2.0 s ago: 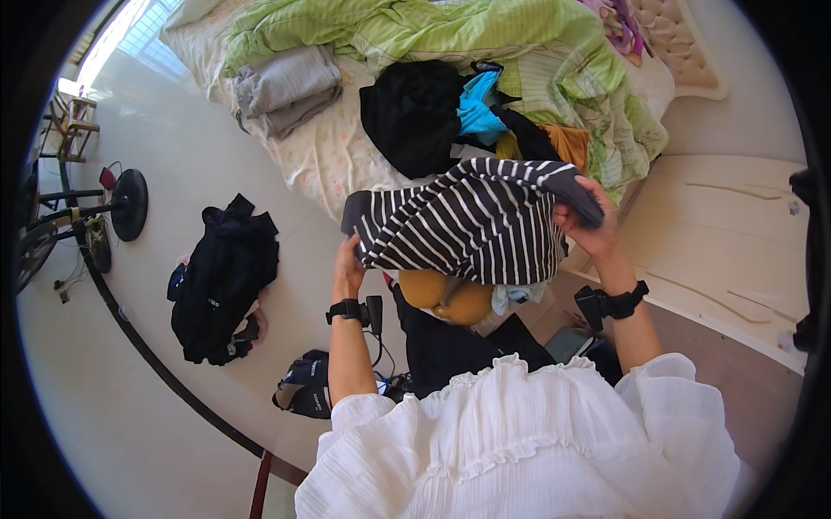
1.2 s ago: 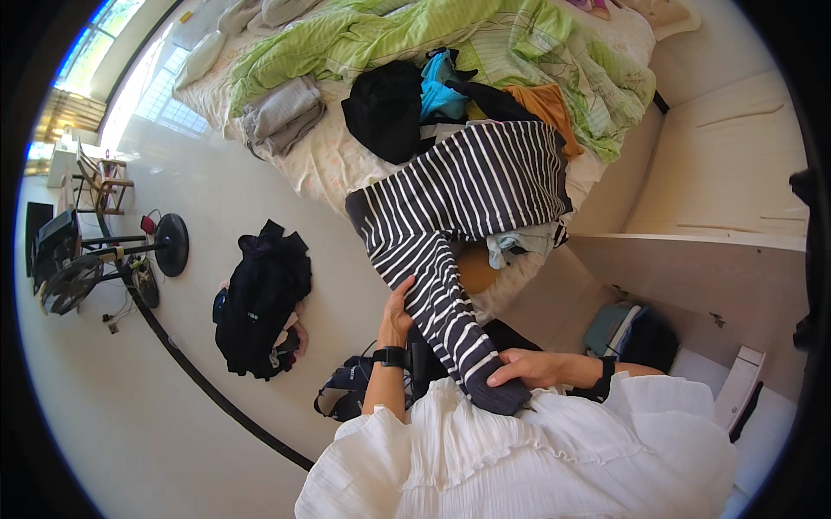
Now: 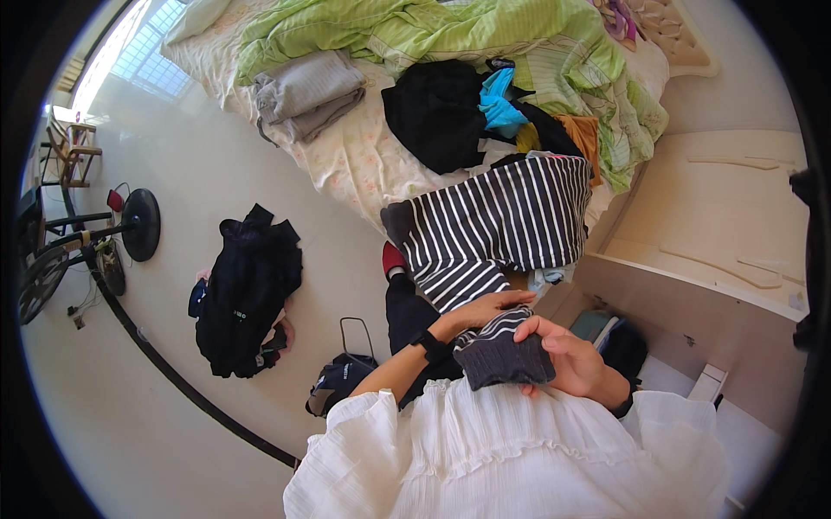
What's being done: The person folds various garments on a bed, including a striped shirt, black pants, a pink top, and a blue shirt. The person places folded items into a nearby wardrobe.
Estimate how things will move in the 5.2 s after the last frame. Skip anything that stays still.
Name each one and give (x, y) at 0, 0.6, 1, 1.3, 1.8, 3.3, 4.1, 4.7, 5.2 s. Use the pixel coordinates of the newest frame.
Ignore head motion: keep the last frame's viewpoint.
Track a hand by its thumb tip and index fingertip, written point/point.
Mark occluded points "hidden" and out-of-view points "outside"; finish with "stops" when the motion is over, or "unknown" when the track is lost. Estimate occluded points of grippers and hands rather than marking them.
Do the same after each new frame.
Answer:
dark shirt with white stripes: (480, 234) (485, 231) (495, 229) (491, 224) (499, 215) (614, 223) (611, 312) (604, 342) (550, 277)
left hand: (519, 321)/(531, 297) (427, 274)/(437, 283) (425, 253)/(431, 260) (414, 249)/(423, 255) (431, 228)/(424, 228) (632, 265)/(618, 235) (632, 263)/(621, 269) (630, 328)/(623, 331) (540, 238)/(553, 245)
right hand: (547, 338)/(521, 334) (453, 165)/(451, 179) (453, 209)/(473, 187) (452, 227)/(460, 216) (468, 240)/(469, 223) (593, 218)/(570, 211) (593, 322)/(578, 314) (614, 358)/(599, 346) (569, 292)/(552, 289)

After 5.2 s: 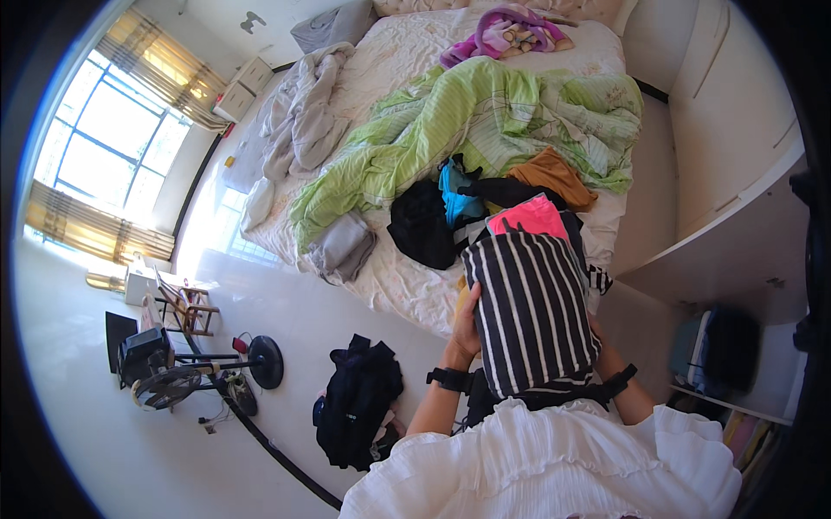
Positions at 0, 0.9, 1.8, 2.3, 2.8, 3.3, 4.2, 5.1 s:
dark shirt with white stripes: (530, 311) (413, 290) (388, 279) stops
black top: (427, 223) (427, 223) (547, 266) (573, 282) (524, 291) (594, 257) (672, 198) (505, 244)
black pants: hidden hidden (428, 245) (448, 262) (431, 306) stops
left hand: (474, 285)/(504, 285) (397, 301)/(380, 310) (477, 257)/(499, 261) (516, 295)/(521, 298) (411, 326)/(416, 316) (440, 295)/(440, 280) (600, 248)/(609, 226) (493, 194)/(505, 191)
right hand: (579, 317)/(564, 321) (438, 255)/(440, 225) (586, 241)/(576, 243) (631, 243)/(626, 245) (624, 266)/(623, 266) (664, 246)/(648, 212) (786, 138)/(760, 86) (514, 195)/(514, 192)

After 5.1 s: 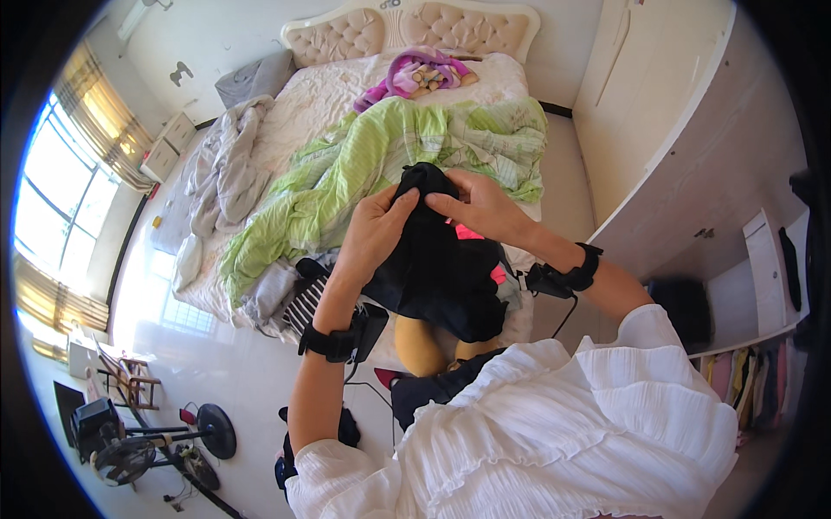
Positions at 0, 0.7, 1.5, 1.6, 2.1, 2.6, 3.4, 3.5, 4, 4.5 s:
black top: (431, 253) (275, 308) (331, 474) (328, 477) (342, 485) (321, 472) (317, 482) (314, 482) (276, 472) (220, 455)
left hand: (414, 192)/(424, 192) (149, 331)/(157, 321) outside outside outside (317, 502)/outside (319, 497)/(301, 482) (312, 494)/(266, 477) (259, 466)/(254, 459) (160, 462)/(155, 457)
right hand: (432, 192)/(432, 194) (478, 60)/(464, 50) (388, 385)/(384, 380) (385, 393)/(380, 389) (364, 448)/(360, 446) (334, 437)/(356, 447) (333, 479)/(323, 473) (328, 481)/(318, 474) (294, 460)/(282, 445) (294, 392)/(301, 378)

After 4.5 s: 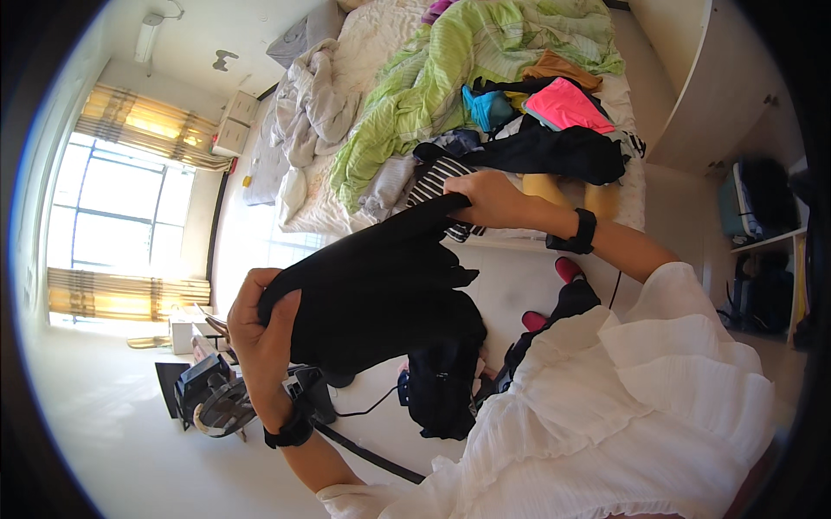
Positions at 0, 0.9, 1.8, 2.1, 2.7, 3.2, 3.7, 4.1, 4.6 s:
black top: (370, 285) (395, 326) (348, 319) (384, 295) (403, 260) (476, 341) (540, 289) (500, 316) (498, 323)
left hand: (293, 288)/(286, 283) (293, 325)/(281, 309) (220, 349)/(222, 334) (285, 348)/(287, 333) (304, 308)/(306, 296) (375, 446)/(367, 422) (508, 382)/(527, 286) (535, 453)/(574, 398) (493, 420)/(516, 383)
right hand: (449, 215)/(456, 201) (518, 307)/(488, 260) (471, 190)/(458, 183) (457, 141)/(452, 134) (508, 93)/(503, 87) (717, 200)/(697, 203) (716, 106)/(704, 121) (431, 219)/(414, 208) (524, 359)/(489, 375)

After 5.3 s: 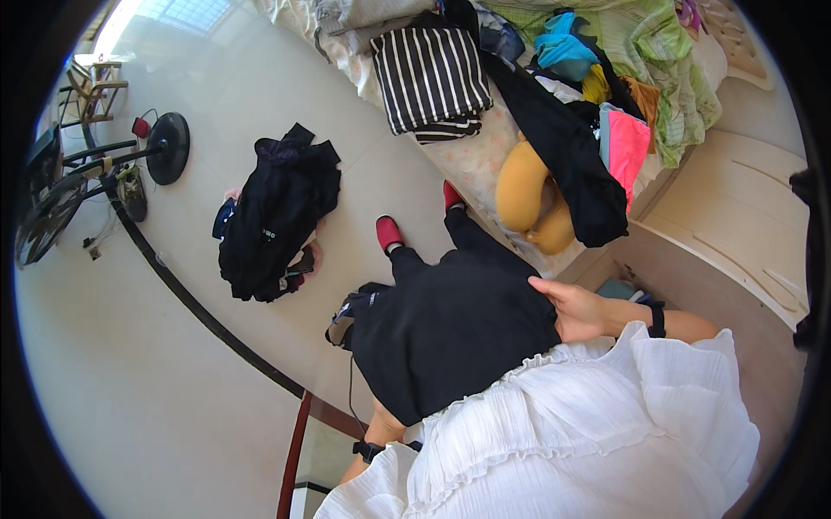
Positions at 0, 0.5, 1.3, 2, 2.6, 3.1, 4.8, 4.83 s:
black top: (448, 331) (515, 255) (602, 167) (590, 193) (583, 197) (620, 163) (469, 27) (458, 34)
left hand: (364, 365)/(406, 341) (428, 286)/(450, 250) (543, 183)/(547, 186) (549, 214)/(540, 220) (544, 215)/(537, 221) (603, 81)/(591, 88) (374, 42)/(376, 39) (372, 55)/(374, 52)
right hand: (532, 283)/(504, 302) (607, 236)/(584, 219) (632, 233)/(624, 220) (609, 279)/(605, 265) (607, 291)/(597, 286) (680, 202)/(663, 200) (536, 61)/(525, 55) (525, 67)/(516, 62)

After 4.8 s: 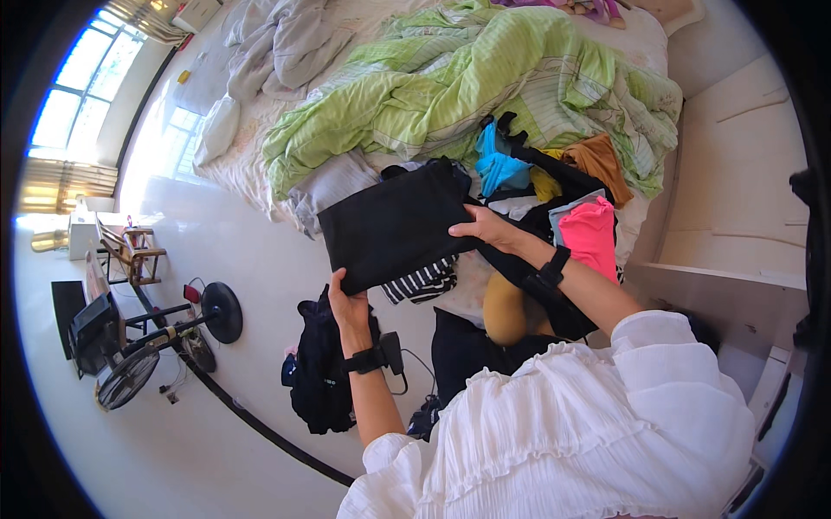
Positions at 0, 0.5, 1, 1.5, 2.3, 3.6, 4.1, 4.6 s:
black top: (396, 227) (400, 249) stops
teal lace bra: (500, 161) (500, 161) (500, 161) (519, 177) (522, 263) (529, 289) (554, 250) (535, 289)
left hand: (344, 270)/(346, 263) (404, 274)/(392, 262) (464, 259)/(461, 255) (482, 229)/(483, 238) (488, 266)/(499, 244) (486, 328)/(498, 292) (485, 241)/(445, 188) (528, 292)/(539, 266)
right hand: (457, 233)/(454, 221) (545, 240)/(545, 231) (513, 188)/(513, 170) (553, 192)/(546, 198) (572, 286)/(565, 268) (566, 257)/(544, 245) (601, 224)/(568, 210) (564, 315)/(573, 280)

